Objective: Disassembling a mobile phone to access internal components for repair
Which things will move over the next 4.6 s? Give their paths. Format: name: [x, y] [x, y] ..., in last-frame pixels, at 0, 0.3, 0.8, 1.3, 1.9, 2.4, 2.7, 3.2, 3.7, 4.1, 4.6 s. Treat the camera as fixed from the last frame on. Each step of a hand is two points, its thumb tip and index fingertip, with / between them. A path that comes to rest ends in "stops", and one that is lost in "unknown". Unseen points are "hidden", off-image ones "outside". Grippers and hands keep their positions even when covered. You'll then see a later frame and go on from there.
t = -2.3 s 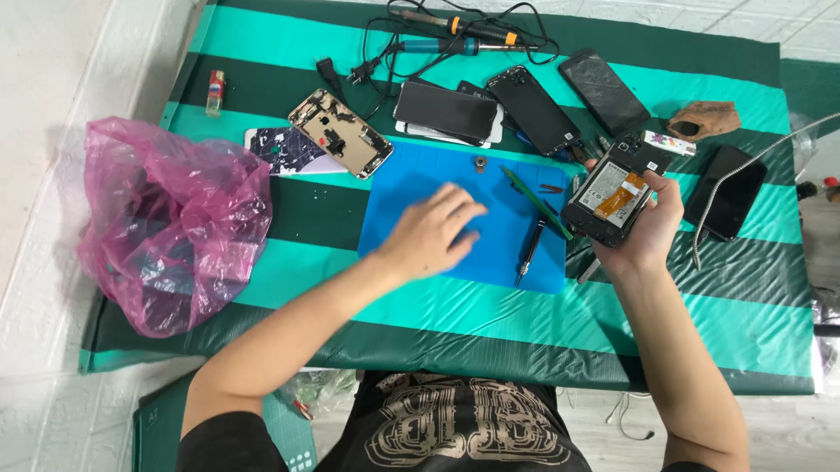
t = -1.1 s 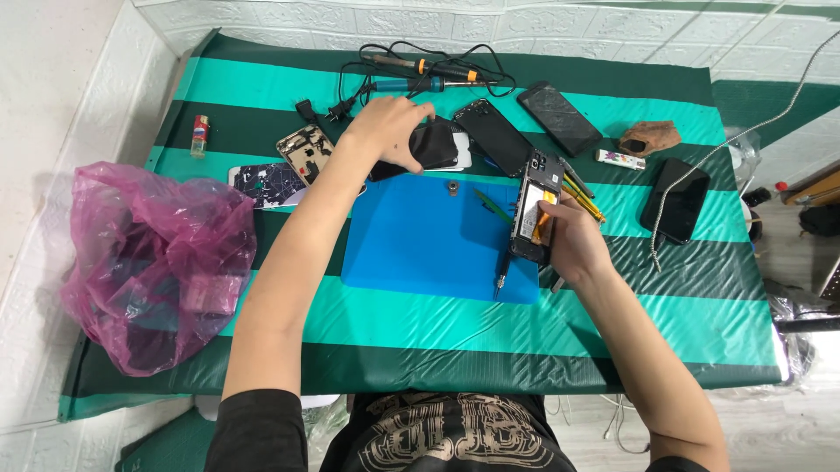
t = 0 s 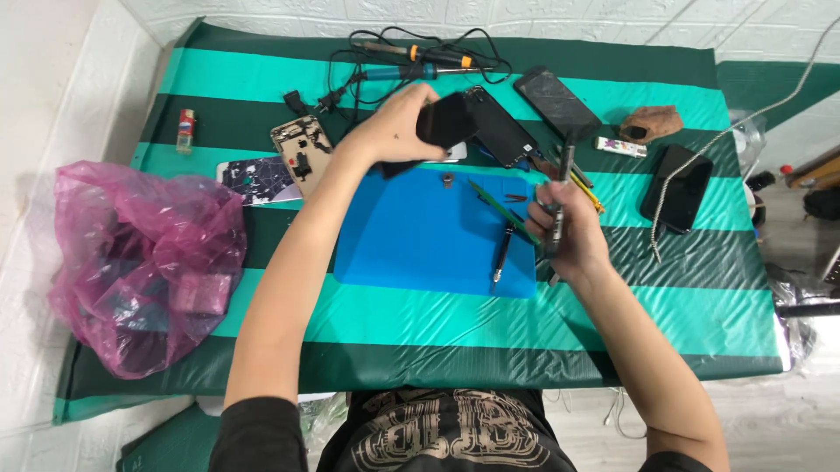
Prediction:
opened black phone body: [559, 197] [571, 197] [554, 205] [557, 209] [538, 244] [533, 240] [538, 242] [543, 219] [545, 214] [546, 213] [553, 212]
black phone screen panel: [436, 125] [502, 162] [512, 163] [518, 165] [534, 174] [548, 190] [542, 182] [545, 199] [549, 201] [552, 205] [559, 205]
left hand: [445, 154]/[438, 114] [523, 157]/[502, 140] [523, 139]/[536, 158] [519, 131]/[535, 155] [515, 168]/[519, 152] [527, 177]/[534, 163] [518, 172]/[522, 161] [524, 183]/[529, 172] [525, 186]/[530, 177] [529, 192]/[532, 173] [545, 201]/[540, 161]
right hand: [551, 186]/[557, 197] [591, 166]/[547, 159] [584, 167]/[529, 166] [588, 166]/[534, 182] [580, 153]/[524, 173] [595, 167]/[520, 175] [597, 164]/[521, 177] [594, 156]/[527, 178] [588, 163]/[527, 172] [582, 165]/[535, 173] [577, 165]/[530, 170]

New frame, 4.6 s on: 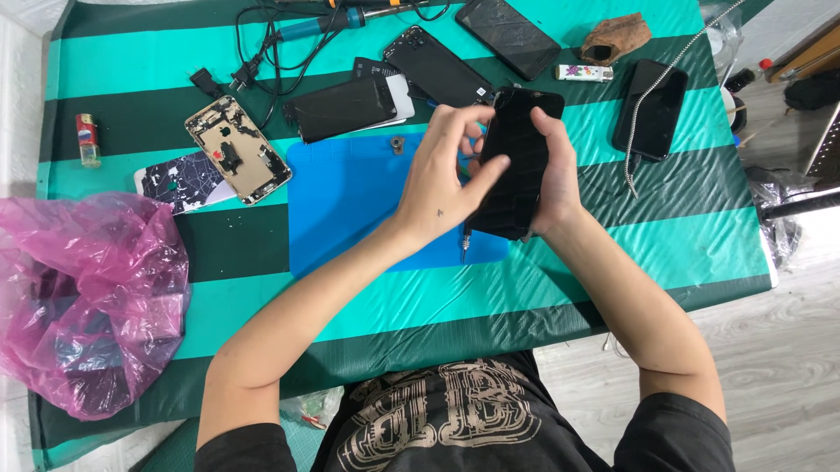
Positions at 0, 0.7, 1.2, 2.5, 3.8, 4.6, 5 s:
opened black phone body: [516, 165] [523, 161] [525, 157] [533, 94] [333, 196] [337, 198] [350, 206]
black phone back cover: [437, 69] [437, 69] [437, 69] [437, 69] [437, 69] [412, 131] [381, 195]
left hand: [503, 157]/[491, 111] [515, 230]/[526, 190] [511, 237]/[523, 186] [462, 128]/[455, 104] [333, 198]/[327, 180] [337, 194]/[334, 177] [337, 199]/[355, 190]
right hand: [534, 107]/[485, 121] [568, 105]/[493, 103] [563, 110]/[492, 105] [575, 127]/[534, 81] [423, 146]/[426, 117] [431, 177]/[440, 135] [412, 220]/[416, 189]

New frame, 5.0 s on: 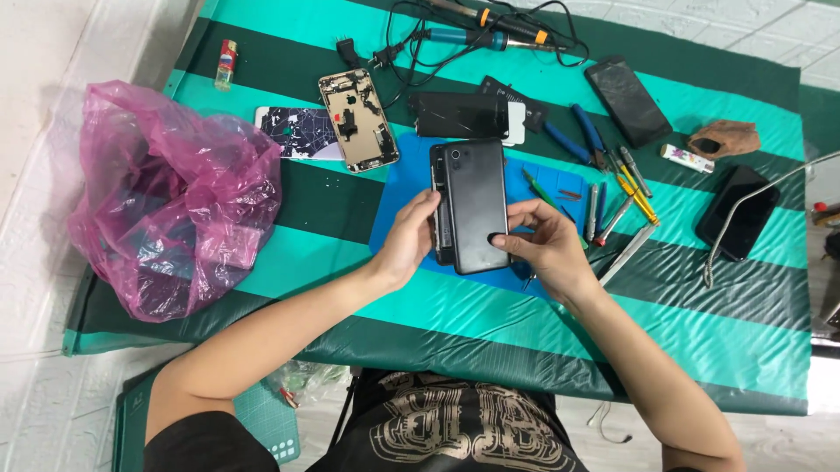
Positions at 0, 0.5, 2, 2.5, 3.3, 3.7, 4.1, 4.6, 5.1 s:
opened black phone body: [442, 206] [459, 210] [463, 209] [488, 258] [487, 249] [479, 261] [476, 269] [479, 278] [463, 226]
black phone back cover: [476, 206] [469, 208] [463, 209] [488, 258] [487, 249] [479, 261] [476, 269] [479, 278] [463, 226]
left hand: [434, 196]/[450, 194] [449, 212]/[462, 191] [439, 204]/[451, 188] [471, 246]/[485, 237] [469, 234]/[483, 226] [463, 229]/[473, 225] [467, 234]/[473, 236] [465, 218]/[470, 227] [426, 181]/[435, 192]
right hand: [496, 239]/[508, 212] [486, 243]/[503, 214] [485, 244]/[487, 218] [516, 216]/[512, 223] [506, 223]/[501, 227] [497, 232]/[491, 234] [512, 219]/[494, 237] [503, 231]/[489, 241] [485, 265]/[474, 267]

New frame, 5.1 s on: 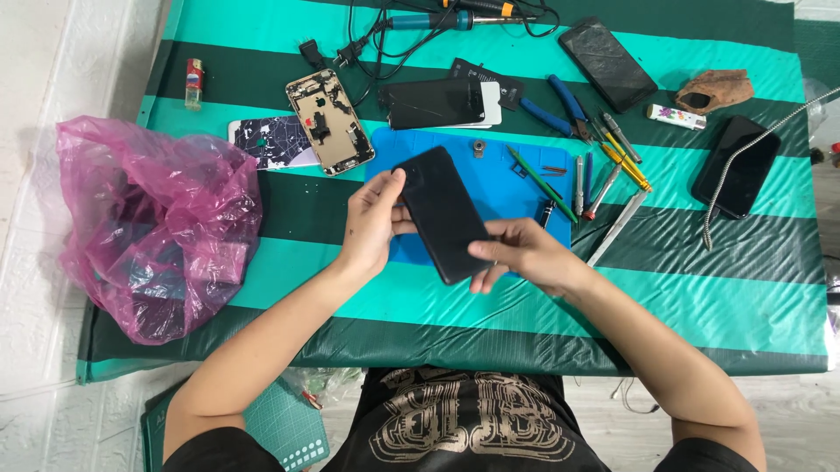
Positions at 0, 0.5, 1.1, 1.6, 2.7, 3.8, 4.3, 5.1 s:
opened black phone body: [444, 215] [472, 172] [468, 178] [470, 171] [483, 181] [483, 187] [455, 213] [443, 202]
black phone back cover: [444, 215] [472, 172] [468, 178] [470, 171] [483, 181] [483, 187] [455, 213] [443, 202]
left hand: [402, 173]/[413, 184] [463, 235]/[463, 213] [462, 237]/[461, 217] [462, 237]/[464, 214] [467, 247]/[470, 216] [465, 246]/[464, 213] [433, 202]/[440, 191] [423, 194]/[428, 182]
right hand: [468, 252]/[459, 255] [480, 217]/[469, 218] [474, 237]/[468, 230] [477, 235]/[469, 226] [492, 210]/[490, 210] [493, 218]/[488, 209] [477, 247]/[470, 234] [475, 274]/[461, 232]

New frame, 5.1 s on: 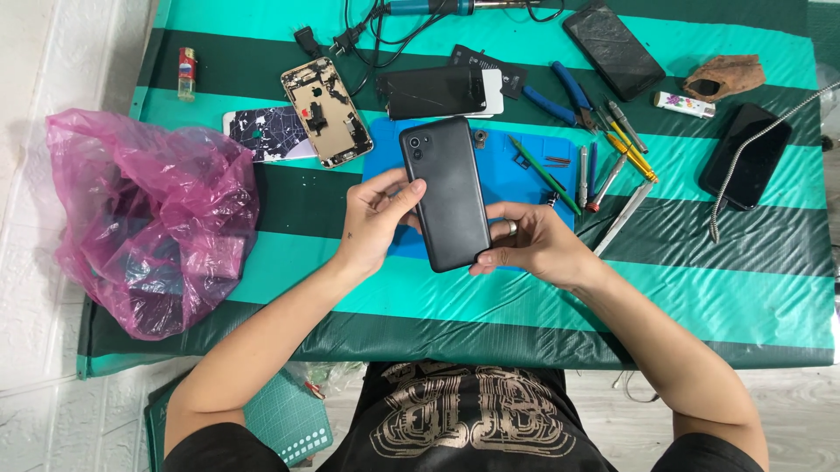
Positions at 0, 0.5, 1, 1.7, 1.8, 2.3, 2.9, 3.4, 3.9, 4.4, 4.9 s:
opened black phone body: [445, 194] [454, 182] [450, 182] [447, 181] [436, 171] [303, 104] [289, 103] [291, 105] [279, 115] stops
black phone back cover: [445, 194] [454, 182] [447, 182] [445, 181] [436, 171] [303, 104] [289, 103] [291, 105] [279, 115] stops
dark smartphone with cracked screen: [613, 51] [613, 51] [613, 51] [613, 51] [613, 51] [613, 51] [613, 51] [613, 51] [613, 51] [617, 45] [611, 69]
left hand: [424, 186]/[429, 173] [427, 204]/[436, 189] [456, 234]/[429, 170] [461, 245]/[424, 160] [450, 235]/[410, 150] [319, 162]/[261, 98] [295, 150]/[262, 125] [303, 155]/[277, 121] [258, 125]/[236, 89] [418, 193]/[431, 190] [428, 210]/[439, 211]
right hand: [477, 268]/[463, 225] [483, 256]/[470, 212] [458, 262]/[464, 211] [453, 273]/[458, 221] [453, 269]/[458, 214] [470, 248]/[476, 196] [481, 240]/[487, 190] [486, 230]/[486, 185] [577, 144]/[595, 107] [607, 120]/[622, 97] [616, 113]/[624, 93]

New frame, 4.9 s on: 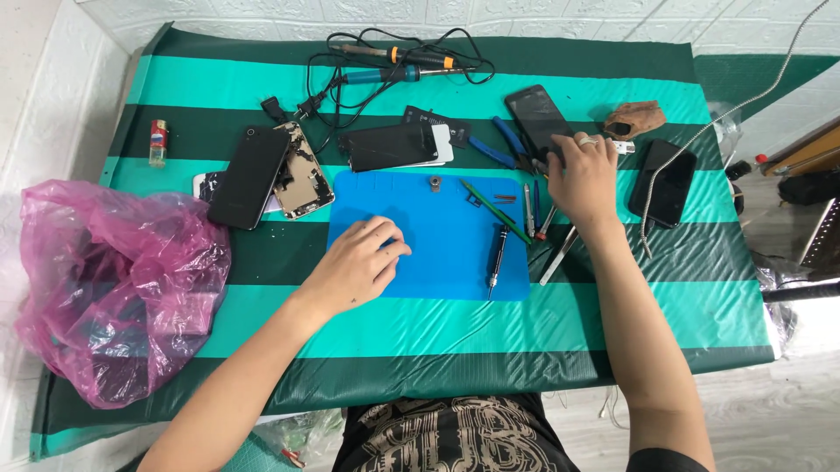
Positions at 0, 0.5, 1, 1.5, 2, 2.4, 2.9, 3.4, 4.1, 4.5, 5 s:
dark smartphone with cracked screen: [541, 122] [542, 127] [548, 127] [510, 140] [421, 218] [423, 219] [421, 215] [415, 238] [416, 247] stops
left hand: [391, 253]/[403, 253] [393, 253]/[402, 255] [393, 254]/[402, 254] [404, 252]/[413, 238] [375, 221]/[377, 207] [373, 222]/[377, 204] [374, 222]/[378, 206] [394, 274]/[391, 215] [394, 274]/[394, 223] [408, 278]/[405, 224] [417, 272]/[410, 217]
right hand: [551, 157]/[554, 141] [540, 169]/[557, 149] [553, 150]/[571, 146] [553, 156]/[540, 155] [455, 256]/[444, 196] [496, 199]/[512, 157] [465, 249]/[458, 193] [458, 262]/[449, 204] [458, 269]/[444, 210] [457, 276]/[447, 220] [453, 275]/[442, 215]

